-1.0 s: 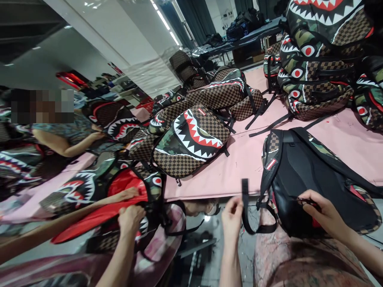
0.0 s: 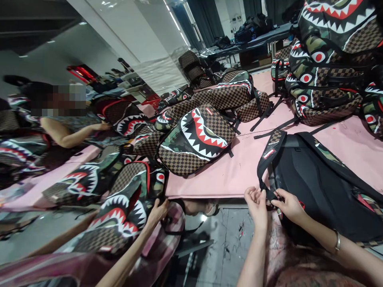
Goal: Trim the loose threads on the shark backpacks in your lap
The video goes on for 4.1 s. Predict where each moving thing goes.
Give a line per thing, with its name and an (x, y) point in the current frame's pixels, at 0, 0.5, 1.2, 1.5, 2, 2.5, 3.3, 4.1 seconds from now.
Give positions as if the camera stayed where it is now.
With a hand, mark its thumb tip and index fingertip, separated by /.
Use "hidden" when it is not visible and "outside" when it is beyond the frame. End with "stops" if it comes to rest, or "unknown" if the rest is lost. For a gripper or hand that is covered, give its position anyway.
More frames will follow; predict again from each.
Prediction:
black thread snips: (279, 196) (279, 198) (284, 199) (291, 196) (286, 202) (288, 201) (286, 201) (336, 201)
left hand: (261, 193)/(256, 190) (272, 201)/(271, 197) (264, 194)/(266, 204) (273, 200)/(273, 207) (278, 205)/(279, 204) (279, 205)/(279, 204) (275, 195)/(271, 206) (269, 197)/(267, 197)
right hand: (274, 200)/(274, 200) (275, 200)/(273, 198) (276, 203)/(279, 200) (287, 201)/(283, 194) (289, 205)/(283, 203) (288, 202)/(285, 207) (289, 203)/(286, 201) (330, 199)/(322, 193)

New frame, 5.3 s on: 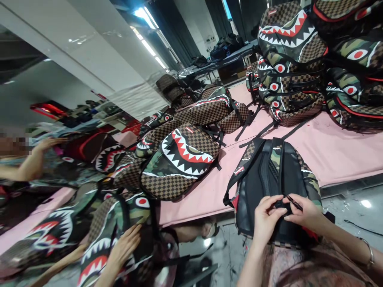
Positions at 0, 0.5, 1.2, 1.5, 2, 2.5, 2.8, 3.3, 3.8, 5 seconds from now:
black thread snips: (294, 203) (299, 195) (298, 197) (298, 199) (313, 199) (314, 204) (314, 203) (314, 198) (288, 172) (294, 192)
left hand: (285, 209)/(282, 198) (275, 204)/(276, 207) (281, 207)/(275, 195) (287, 206)/(286, 203) (289, 204)/(284, 194) (296, 209)/(285, 190) (297, 209)/(285, 190) (297, 209)/(286, 191) (293, 197)/(282, 187) (289, 204)/(284, 200)
right hand: (285, 216)/(283, 204) (297, 202)/(292, 195) (303, 198)/(301, 197) (301, 201)/(301, 201) (314, 202)/(309, 199) (317, 209)/(310, 204) (315, 207)/(309, 203) (305, 199)/(302, 196) (288, 176)/(289, 177) (298, 194)/(292, 191)

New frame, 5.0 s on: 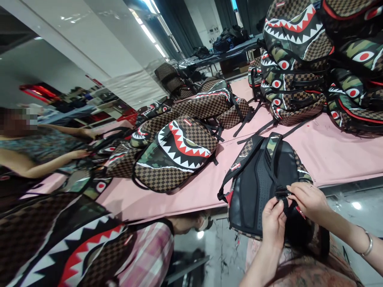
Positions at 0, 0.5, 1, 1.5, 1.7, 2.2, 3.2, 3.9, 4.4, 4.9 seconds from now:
black thread snips: (290, 191) (292, 194) (307, 174) (297, 197) (295, 200) (301, 191) (309, 200) (302, 196) (294, 217) (295, 203)
left hand: (283, 202)/(279, 198) (285, 204)/(276, 198) (282, 204)/(277, 197) (282, 203)/(278, 196) (283, 203)/(278, 197) (288, 210)/(283, 196) (286, 206)/(279, 190) (283, 205)/(277, 192) (280, 203)/(275, 195) (279, 195)/(275, 187)
right hand: (293, 194)/(287, 190) (290, 195)/(282, 189) (297, 176)/(299, 185) (295, 200)/(292, 195) (295, 203)/(294, 200) (298, 193)/(296, 190) (306, 202)/(302, 202) (299, 196)/(297, 199) (294, 216)/(289, 216) (288, 207)/(286, 203)

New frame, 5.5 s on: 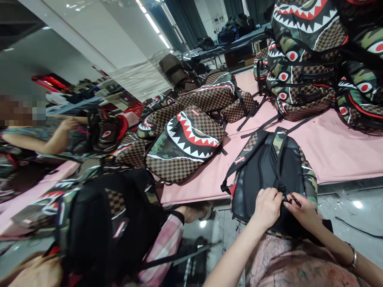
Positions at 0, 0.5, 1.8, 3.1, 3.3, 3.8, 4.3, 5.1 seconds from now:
shark backpack with black padded back: (274, 183) (274, 182) (274, 184) (272, 183) (274, 183) (273, 184) (273, 183) (265, 182)
black thread snips: (295, 200) (297, 200) hidden (293, 191) (296, 189) (291, 189) (285, 196) (301, 169)
left hand: (283, 198)/(285, 196) (279, 193)/(281, 204) (236, 196)/(241, 194) (271, 202)/(274, 203) (285, 210)/(290, 211) (271, 197)/(275, 197) (277, 202)/(279, 200) (243, 169)/(244, 168)

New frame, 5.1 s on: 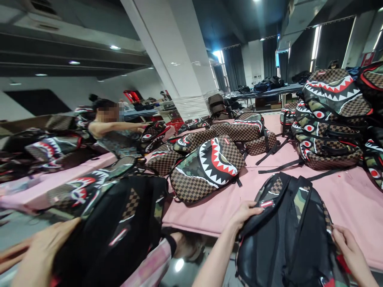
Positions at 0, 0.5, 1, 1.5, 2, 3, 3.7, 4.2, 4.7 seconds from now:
shark backpack with black padded back: (287, 235) (286, 238) (284, 233) (284, 234) (284, 233) (278, 224) (275, 222) (274, 225) (271, 227)
black thread snips: (332, 232) (293, 208) (302, 216) (300, 216) (300, 214) (283, 198) (278, 196) (275, 198) (269, 198)
left hand: (265, 212)/(266, 210) (287, 229)/(288, 224) (279, 222)/(281, 215) (281, 224)/(283, 218) (283, 225)/(285, 221) (260, 218)/(266, 210) (258, 216)/(265, 210) (259, 216)/(265, 211) (257, 216)/(263, 207)
right hand: (331, 231)/(327, 226) (287, 207)/(293, 211) (299, 213)/(301, 216) (294, 215)/(298, 219) (296, 215)/(299, 217) (280, 202)/(284, 201) (277, 200)/(280, 198) (271, 204)/(274, 202) (267, 202)/(270, 200)

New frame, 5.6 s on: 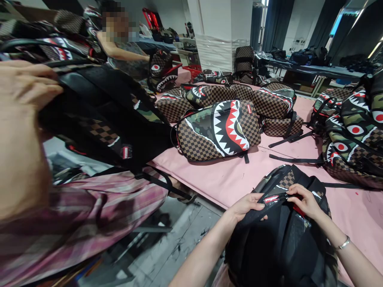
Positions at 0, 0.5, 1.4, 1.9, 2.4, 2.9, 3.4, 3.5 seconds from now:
shark backpack with black padded back: (281, 229) (281, 230) (284, 236) (286, 240) (291, 245) (289, 247) (285, 244) (285, 244)
black thread snips: (291, 195) (293, 197) (293, 196) (295, 201) (309, 219) (306, 220) (329, 239) (335, 247)
left hand: (265, 209)/(273, 199) (265, 208)/(273, 199) (274, 210)/(280, 200) (281, 213)/(285, 200) (300, 223)/(301, 204) (300, 228)/(299, 209) (290, 230)/(292, 218) (288, 228)/(290, 222)
right hand: (288, 198)/(289, 196) (291, 198)/(291, 196) (290, 200)/(289, 196) (293, 203)/(292, 200) (309, 223)/(309, 219) (309, 227)/(308, 223) (325, 241)/(325, 234) (331, 249)/(331, 243)

